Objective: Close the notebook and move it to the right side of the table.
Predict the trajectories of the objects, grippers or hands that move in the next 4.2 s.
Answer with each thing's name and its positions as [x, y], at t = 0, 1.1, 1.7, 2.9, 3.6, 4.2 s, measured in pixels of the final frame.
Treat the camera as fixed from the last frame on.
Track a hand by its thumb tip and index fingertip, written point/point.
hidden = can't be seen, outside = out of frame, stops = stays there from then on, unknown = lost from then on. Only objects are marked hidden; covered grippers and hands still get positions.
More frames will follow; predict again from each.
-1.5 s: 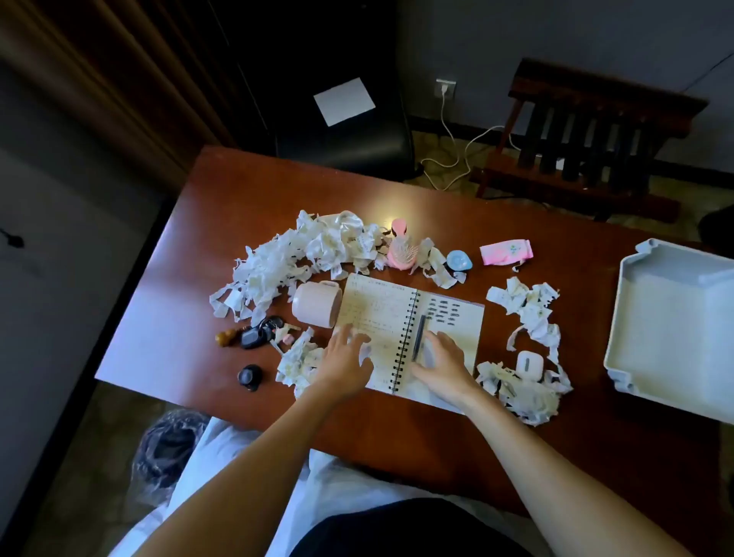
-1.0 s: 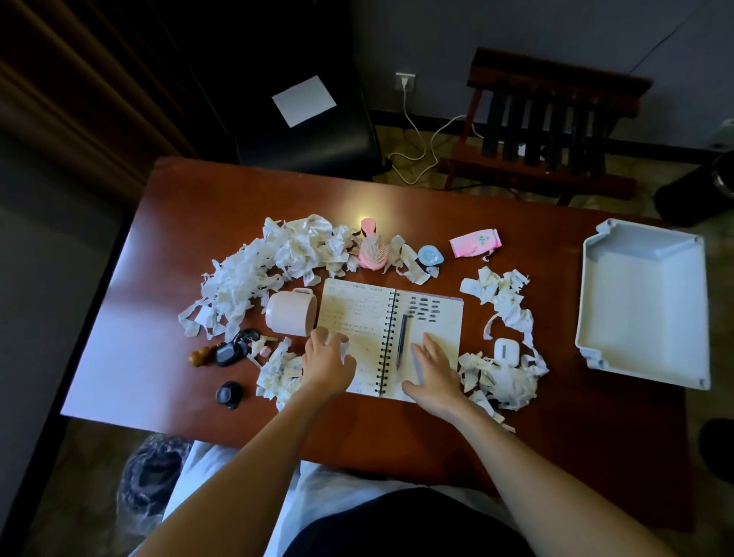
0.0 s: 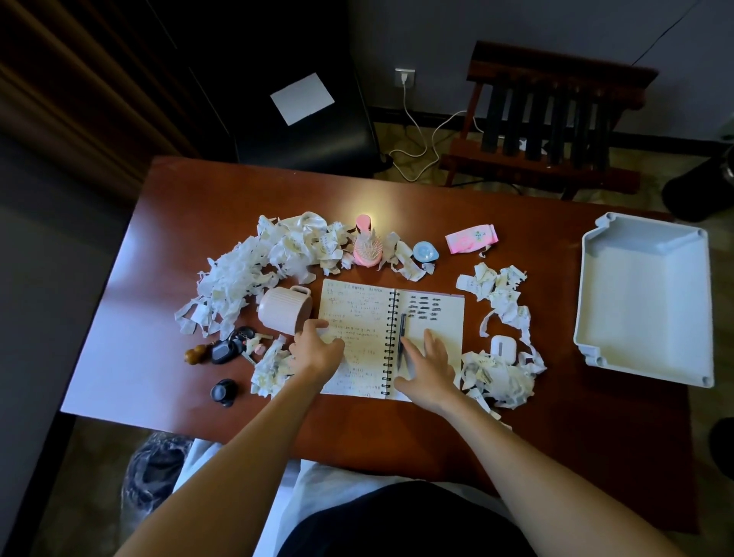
spiral notebook: [391, 342] [379, 350] [389, 352] [390, 360] [413, 364] [521, 426]
left hand: [340, 345]/[329, 325] [348, 343]/[338, 330] [379, 344]/[377, 335] [380, 364]/[367, 354] [402, 373]/[396, 355] [496, 411]/[484, 396]
right hand: [395, 378]/[404, 335] [393, 356]/[386, 338] [412, 346]/[399, 344] [408, 369]/[407, 346] [446, 367]/[454, 346] [562, 438]/[576, 421]

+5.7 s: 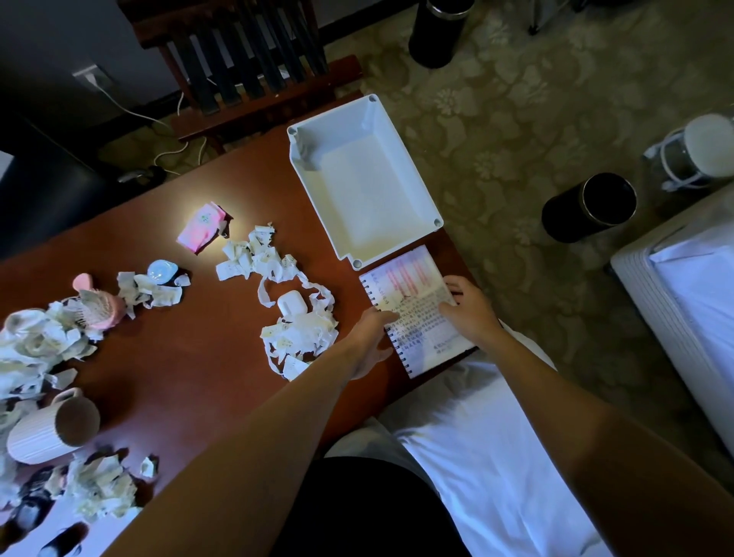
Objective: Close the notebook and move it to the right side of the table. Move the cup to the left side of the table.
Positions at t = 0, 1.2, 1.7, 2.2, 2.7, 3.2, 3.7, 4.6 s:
pink ribbed cup: [54, 430] [54, 430] [54, 430] [54, 430] [58, 425] [69, 419] [47, 433] outside
left hand: [396, 319]/[387, 309] [269, 353]/[267, 334] [142, 401]/[146, 375] [6, 454]/[18, 423] outside [27, 471]/[13, 422] [11, 483]/outside outside
right hand: [440, 307]/[442, 283] [330, 338]/[332, 305] [211, 388]/[206, 352] [89, 425]/[82, 386] [20, 469]/[19, 424] [34, 448]/[19, 432] [2, 454]/outside outside

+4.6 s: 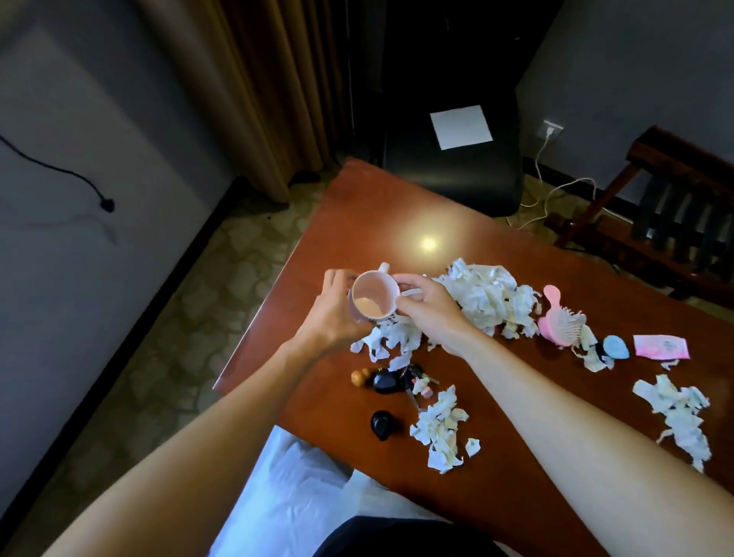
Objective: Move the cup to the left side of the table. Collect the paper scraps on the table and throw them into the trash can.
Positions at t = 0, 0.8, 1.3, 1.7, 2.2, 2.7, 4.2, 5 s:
pink ribbed cup: [374, 295] [326, 284] stops
large bunch of shredded white paper: [404, 328] [404, 328] [404, 328] [404, 328] [419, 307] [435, 300] [439, 308] [409, 312]
left hand: [380, 326]/[360, 283] [335, 296]/[317, 272] [326, 314]/[296, 268] [337, 327]/[310, 278] [419, 350]/[405, 310] [448, 334]/[440, 284] [423, 323]/[435, 295] [422, 337]/[408, 296]
right hand: [401, 301]/[390, 279] [344, 288]/[334, 267] [349, 296]/[339, 267] [366, 314]/[364, 281] [455, 329]/[457, 303] [467, 319]/[473, 275] [484, 325]/[478, 305] [433, 343]/[434, 299]

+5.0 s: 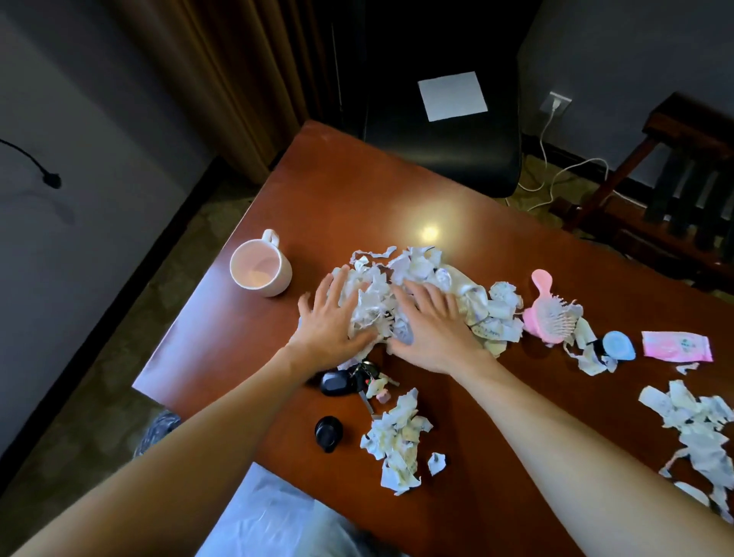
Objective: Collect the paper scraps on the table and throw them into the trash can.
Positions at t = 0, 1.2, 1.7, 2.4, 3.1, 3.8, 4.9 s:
large bunch of shredded white paper: [376, 301] [372, 279] [360, 274] [358, 297] [364, 292] [352, 280] [296, 309]
left hand: [377, 329]/[364, 279] [337, 322]/[344, 312] [323, 328]/[337, 308] [321, 346]/[335, 299] [352, 335]/[352, 308] [320, 321]/[332, 293] [275, 378]/[281, 369]
right hand: [391, 338]/[396, 284] [399, 318]/[402, 309] [395, 329]/[400, 322] [386, 342]/[393, 309] [388, 343]/[390, 327] [397, 341]/[402, 325] [350, 398]/[356, 370]

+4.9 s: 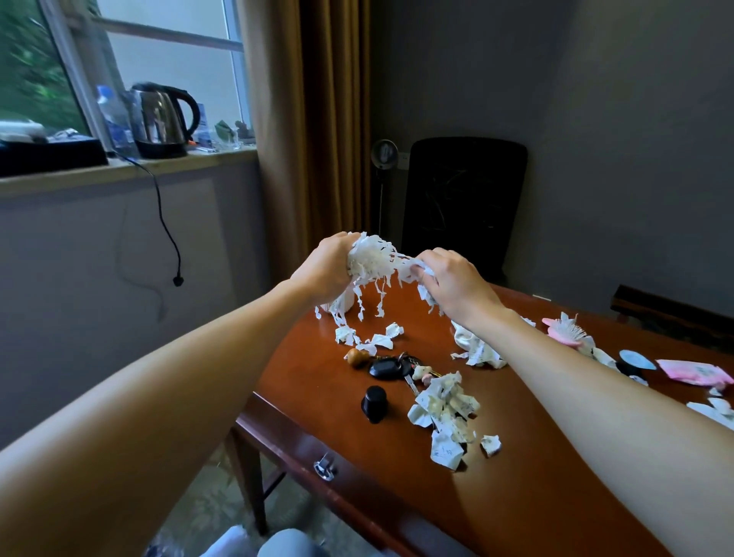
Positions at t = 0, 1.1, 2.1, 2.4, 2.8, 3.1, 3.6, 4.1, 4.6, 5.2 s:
large bunch of shredded white paper: [373, 261] [174, 324] [15, 475] [16, 509] [31, 535] [50, 552] outside outside outside outside
left hand: [360, 272]/[369, 257] [149, 334]/[169, 316] [3, 487]/[20, 476] [0, 527]/[22, 513] [16, 555]/[31, 545] outside/[52, 556] outside outside outside outside/[70, 536]
right hand: [416, 264]/[418, 264] [227, 313]/[237, 314] [64, 458]/[81, 466] [49, 499]/[68, 506] [57, 527]/[73, 528] [69, 544]/[85, 547] outside outside outside outside/[90, 523]

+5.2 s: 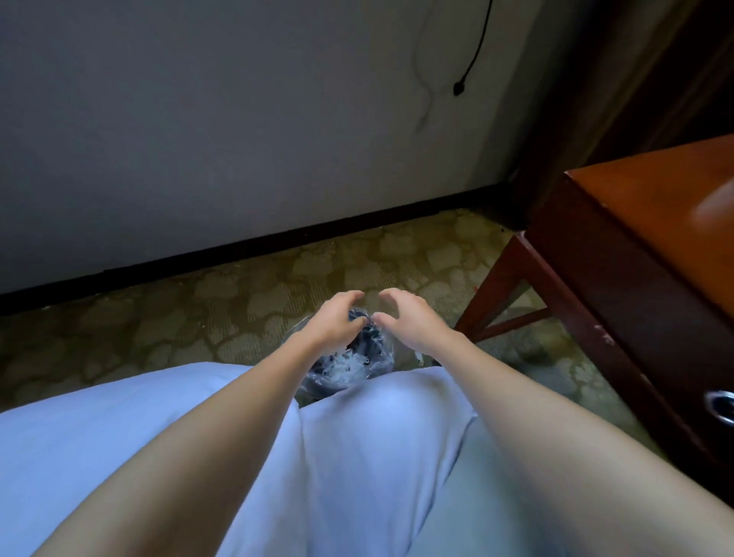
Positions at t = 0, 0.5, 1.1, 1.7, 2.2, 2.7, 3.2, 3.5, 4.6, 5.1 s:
left hand: [365, 319]/[360, 291] [429, 294]/[431, 259] [706, 301]/[728, 249] outside outside outside outside outside outside outside
right hand: [374, 314]/[380, 290] [470, 299]/[474, 262] outside outside outside outside outside outside outside outside

